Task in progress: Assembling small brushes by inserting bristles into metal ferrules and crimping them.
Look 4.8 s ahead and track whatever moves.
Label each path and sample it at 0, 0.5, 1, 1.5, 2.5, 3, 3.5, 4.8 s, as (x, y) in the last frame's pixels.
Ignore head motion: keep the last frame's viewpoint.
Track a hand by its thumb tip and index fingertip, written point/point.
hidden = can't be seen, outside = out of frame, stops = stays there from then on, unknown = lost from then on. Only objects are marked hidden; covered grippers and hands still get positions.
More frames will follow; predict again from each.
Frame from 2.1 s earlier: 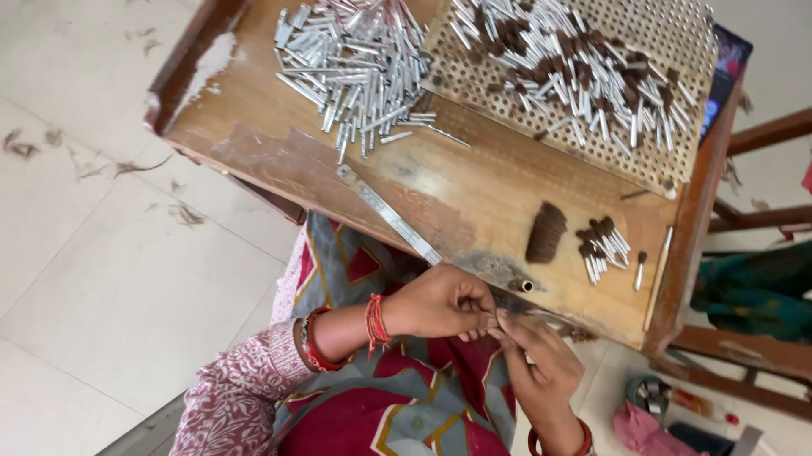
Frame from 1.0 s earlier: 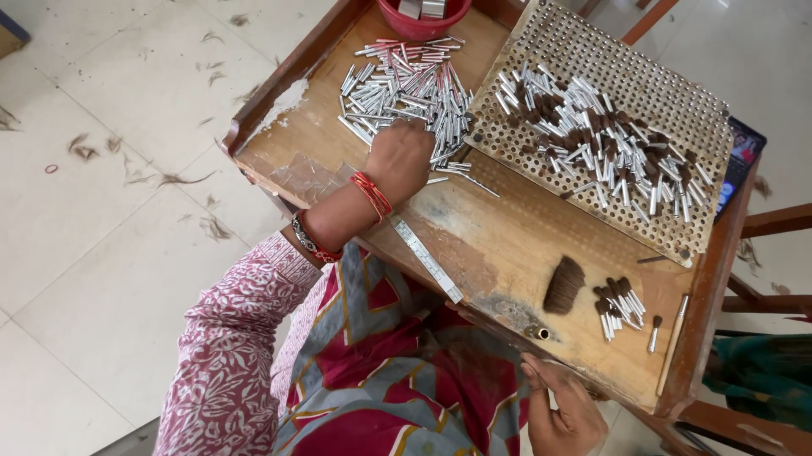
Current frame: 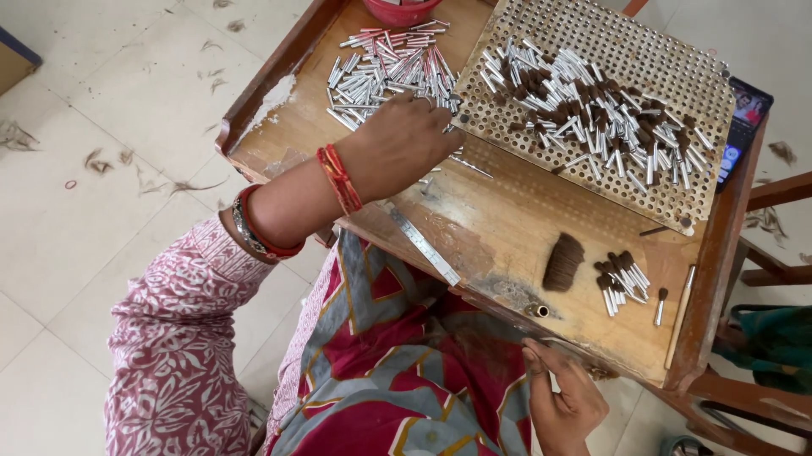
silver metal ferrule: (452, 125) (478, 246) (485, 275) (493, 310) (508, 329) (515, 342) (514, 347) (515, 340)
small tuft of brown bristles: (521, 338) (518, 320) (522, 324) (525, 327) (519, 348) (521, 349) (520, 353) (528, 354)
left hand: (434, 152)/(446, 140) (467, 239)/(471, 228) (457, 443)/(466, 428) (472, 298)/(476, 290) (492, 340)/(506, 318) (504, 325)/(505, 325) (504, 328)/(505, 328) (501, 326)/(504, 320)
right hand: (528, 347)/(534, 337) (529, 332)/(535, 319) (537, 339)/(538, 328) (534, 345)/(536, 331) (523, 352)/(528, 341) (528, 351)/(533, 342) (523, 350)/(530, 344) (505, 347)/(541, 306)

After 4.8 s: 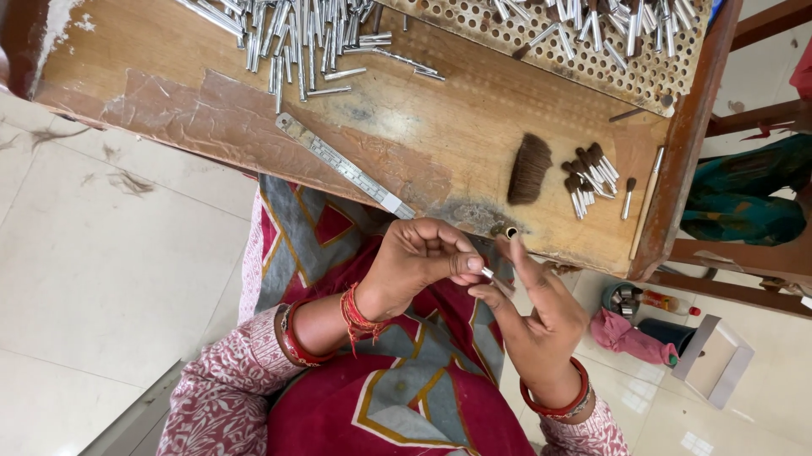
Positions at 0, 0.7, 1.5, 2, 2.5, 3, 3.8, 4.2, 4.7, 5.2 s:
wooden stick with metal tip: (646, 203) (646, 203) (646, 203) (646, 203) (646, 203) (650, 169) (598, 204) (636, 162) (510, 260) (499, 260)
small brush head with brown bristles: (627, 199) (627, 199) (627, 199) (627, 199) (627, 199) (635, 186) (579, 217) (543, 192) stops
silver metal ferrule: (487, 272) (490, 277) (490, 267) (490, 259) (463, 219) (450, 215) (450, 204) (450, 210) (458, 209) (474, 226)
left hand: (469, 259)/(472, 251) (473, 263)/(476, 259) (472, 260)/(475, 253) (480, 265)/(487, 249) (456, 221)/(468, 211) (444, 221)/(453, 216) (443, 210)/(446, 204) (448, 213)/(453, 209) (456, 215)/(460, 205) (473, 235)/(477, 223)
right hand: (478, 286)/(516, 236) (500, 289)/(505, 269) (476, 297)/(511, 256) (505, 275)/(520, 258) (637, 209)/(646, 200) (640, 197)/(666, 171) (590, 218)/(603, 189) (624, 175)/(645, 145) (516, 276)/(511, 251) (502, 273)/(498, 250)

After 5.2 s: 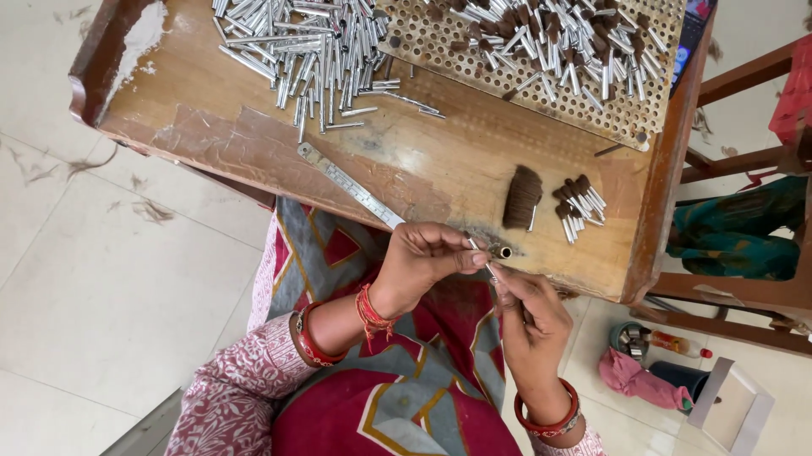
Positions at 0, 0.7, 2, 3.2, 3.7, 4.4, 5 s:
wooden stick with metal tip: (497, 277) (632, 251) stops
small brush head with brown bristles: (533, 214) (533, 214) (533, 214) (533, 214) (533, 214) (552, 219) (567, 226)
silver metal ferrule: (476, 248) (490, 275) (475, 285) (431, 255) (574, 234) hidden hidden
left hand: (474, 256)/(478, 245) (483, 286)/(485, 271) (452, 315)/(462, 305) (386, 251)/(397, 227) (469, 223)/(484, 204) (525, 220)/(540, 191) (529, 241)/(538, 226)
right hand: (501, 290)/(497, 269) (510, 280)/(514, 261) (478, 288)/(479, 284) (442, 268)/(439, 249) (565, 233)/(577, 226) (551, 231)/(559, 229) (553, 282)/(539, 259)

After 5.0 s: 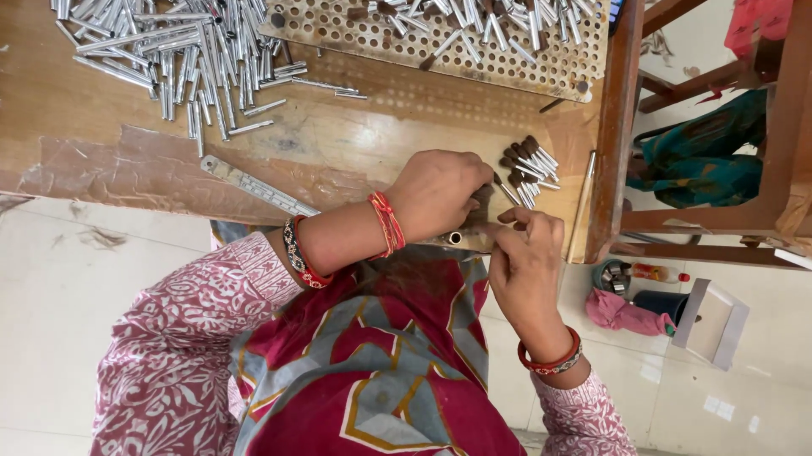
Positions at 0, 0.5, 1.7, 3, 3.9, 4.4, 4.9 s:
small tuft of brown bristles: (477, 229) (467, 234) (465, 237) (469, 253) hidden hidden hidden
left hand: (471, 207)/(477, 188) (466, 215)/(494, 157) (409, 212)/(404, 180) (446, 254)/(437, 224) (443, 255)/(448, 220) (442, 257)/(449, 203) (372, 117)/(368, 112)
right hand: (503, 245)/(484, 225) (478, 244)/(476, 231) (474, 252)/(468, 237) (485, 257)/(487, 248) (458, 268)/(466, 236) (456, 262)/(462, 233) (456, 243)/(459, 228)

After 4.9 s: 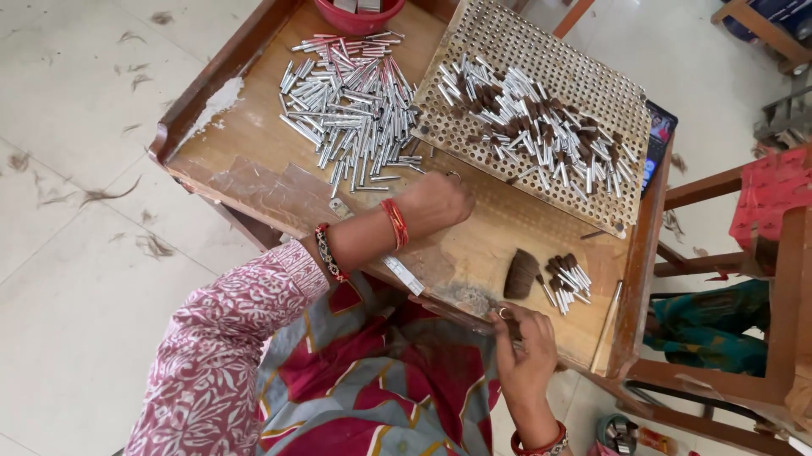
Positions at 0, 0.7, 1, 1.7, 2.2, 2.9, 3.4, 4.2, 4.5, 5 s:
small tuft of brown bristles: hidden hidden hidden hidden hidden (500, 341) (497, 347) (482, 343) (488, 334) (487, 328)
left hand: (452, 207)/(450, 203) (421, 233)/(426, 224) (484, 319)/(478, 298) (494, 319)/(495, 303) (489, 319)/(491, 304) (488, 329)/(498, 344) (479, 341)/(482, 347) (478, 347)/(476, 349) (431, 226)/(434, 222) (416, 212)/(429, 200)
right hand: (499, 319)/(504, 306) (497, 318)/(506, 308) (491, 320)/(498, 303) (503, 329)/(507, 308) (496, 318)/(501, 302) (509, 344)/(508, 336) (511, 349)/(512, 339) (491, 357)/(490, 337) (495, 345)/(501, 332) (498, 339)/(501, 327)

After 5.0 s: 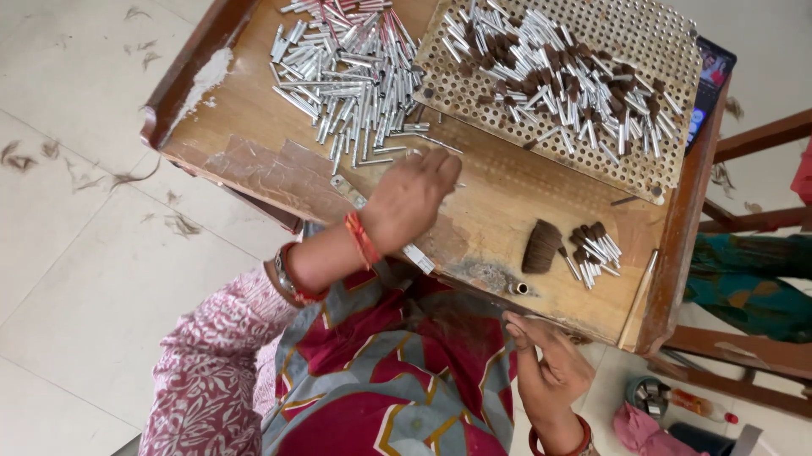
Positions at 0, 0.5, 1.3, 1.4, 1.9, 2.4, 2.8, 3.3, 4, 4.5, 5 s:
wooden stick with metal tip: (637, 298) (637, 298) (637, 298) (637, 298) (637, 298) (637, 298) (637, 298) (637, 298) (637, 298) (645, 279) (514, 303)
silver metal ferrule: (458, 185) (508, 323) (506, 314) (507, 313) (508, 315) (510, 316) (514, 319) (516, 314) (525, 309) (505, 266) (491, 263)
small tuft of brown bristles: (504, 313) (513, 335) (511, 327) (511, 327) (514, 330) (522, 337) (524, 335) hidden hidden hidden hidden
left hand: (429, 189)/(443, 176) (494, 314)/(496, 311) (493, 308)/(491, 303) (493, 308)/(491, 303) (493, 308)/(495, 305) (496, 312)/(496, 306) (498, 313)/(500, 311) (496, 310)/(499, 306) (495, 324)/(502, 309) (479, 269)/(488, 262) (485, 270)/(487, 260)
right hand: (515, 325)/(519, 313) (521, 340)/(526, 330) (514, 329)/(520, 316) (514, 331)/(520, 316) (515, 338)/(518, 317) (509, 342)/(539, 299) (522, 341)/(529, 319) (501, 348)/(530, 319) (520, 327)/(532, 316) (634, 298)/(655, 286) (520, 322)/(519, 298)

